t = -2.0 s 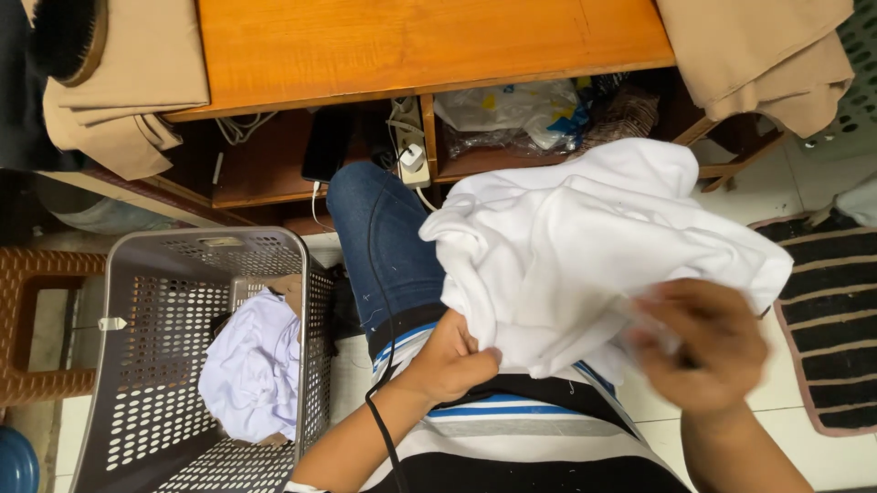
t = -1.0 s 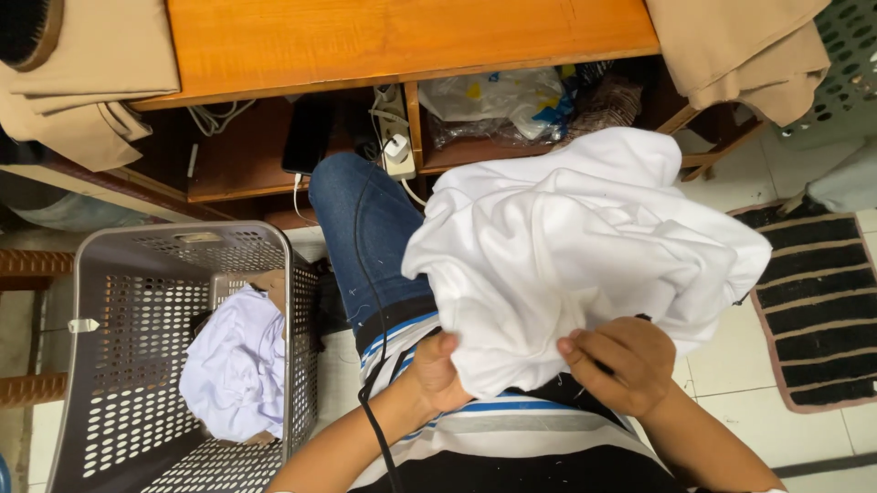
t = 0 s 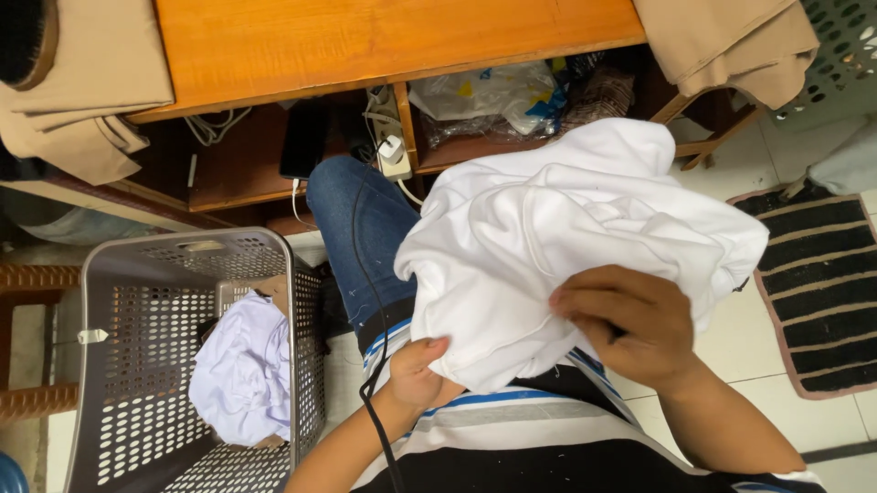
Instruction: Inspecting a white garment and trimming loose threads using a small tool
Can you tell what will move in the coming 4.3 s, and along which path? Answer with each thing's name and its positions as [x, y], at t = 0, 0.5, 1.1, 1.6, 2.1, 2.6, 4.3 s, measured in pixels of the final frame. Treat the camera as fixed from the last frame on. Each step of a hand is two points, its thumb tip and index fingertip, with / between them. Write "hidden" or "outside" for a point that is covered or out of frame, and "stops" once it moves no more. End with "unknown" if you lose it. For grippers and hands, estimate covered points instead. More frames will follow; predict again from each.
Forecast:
small black thread snips: [614, 330] [609, 311] [603, 291] [688, 242] [533, 265] [544, 263] hidden
left hand: [446, 342]/[484, 311] [483, 354]/[512, 321] [537, 381]/[518, 386] [518, 382]/[491, 389] [520, 398]/[503, 398] [515, 398]/[515, 391] [410, 286]/[428, 217]
right hand: [570, 300]/[561, 306] [746, 302]/[759, 298] [556, 308]/[546, 272] [648, 252]/[633, 237] [519, 280]/[487, 279] [511, 267]/[511, 283] unknown

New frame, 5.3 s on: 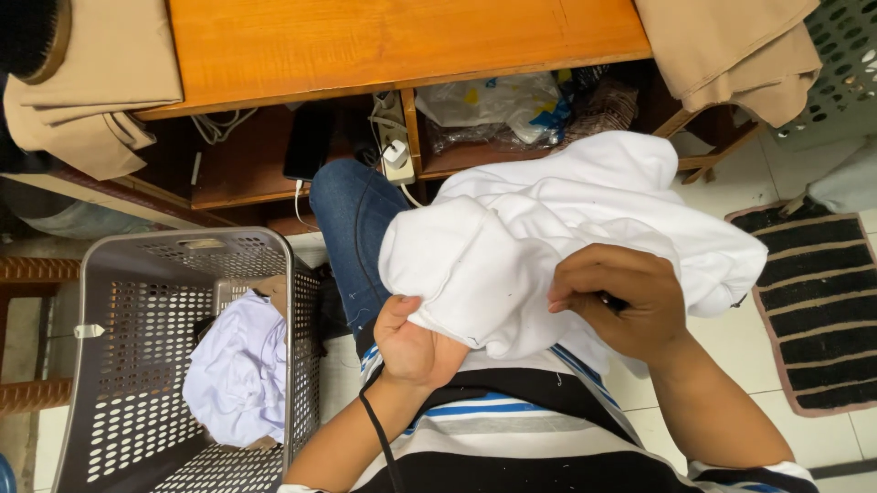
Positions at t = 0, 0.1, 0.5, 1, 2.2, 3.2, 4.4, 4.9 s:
white garment: [562, 236] [561, 236] [560, 236] [558, 238] [553, 248] [558, 250] [550, 241] [521, 244]
small black thread snips: [610, 301] [600, 310] [551, 325] [558, 332] [719, 278] [565, 384] hidden [642, 229]
left hand: [413, 300]/[449, 248] [415, 300]/[452, 246] [415, 297]/[462, 246] [416, 291]/[465, 247] [388, 287]/[417, 239] [469, 318]/[473, 268] [494, 318]/[471, 278] [447, 321]/[436, 280]
right hand: [543, 293]/[546, 305] [535, 292]/[535, 302] [527, 290]/[515, 292] [521, 295]/[509, 301] [668, 259]/[668, 271] [510, 347]/[513, 338] [853, 282]/[868, 231] [617, 230]/[620, 208]

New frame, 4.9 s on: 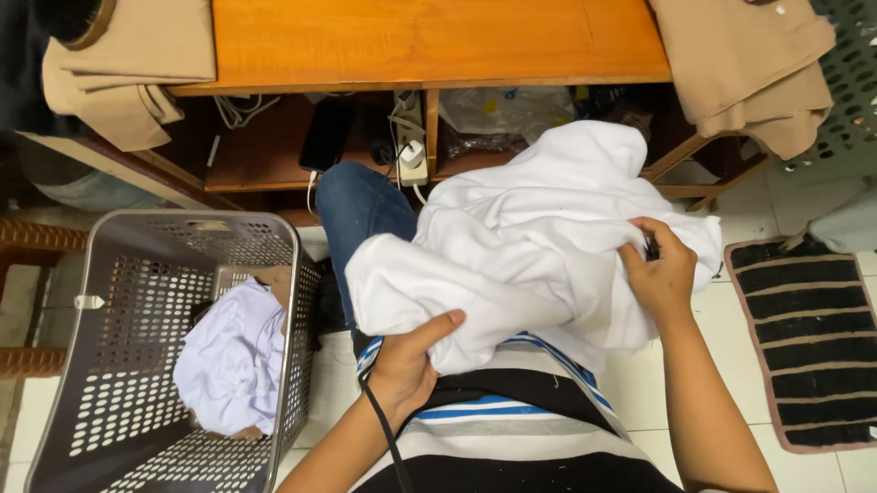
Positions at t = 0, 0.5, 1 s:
white garment: [534, 249] [532, 266] [504, 269]
small black thread snips: [651, 246] [774, 169] [645, 220]
left hand: [461, 315]/[450, 276] [398, 323]/[411, 270] [390, 310]/[423, 274]
right hand: [626, 246]/[631, 225] [712, 194]/[718, 144] [611, 215]/[615, 198]

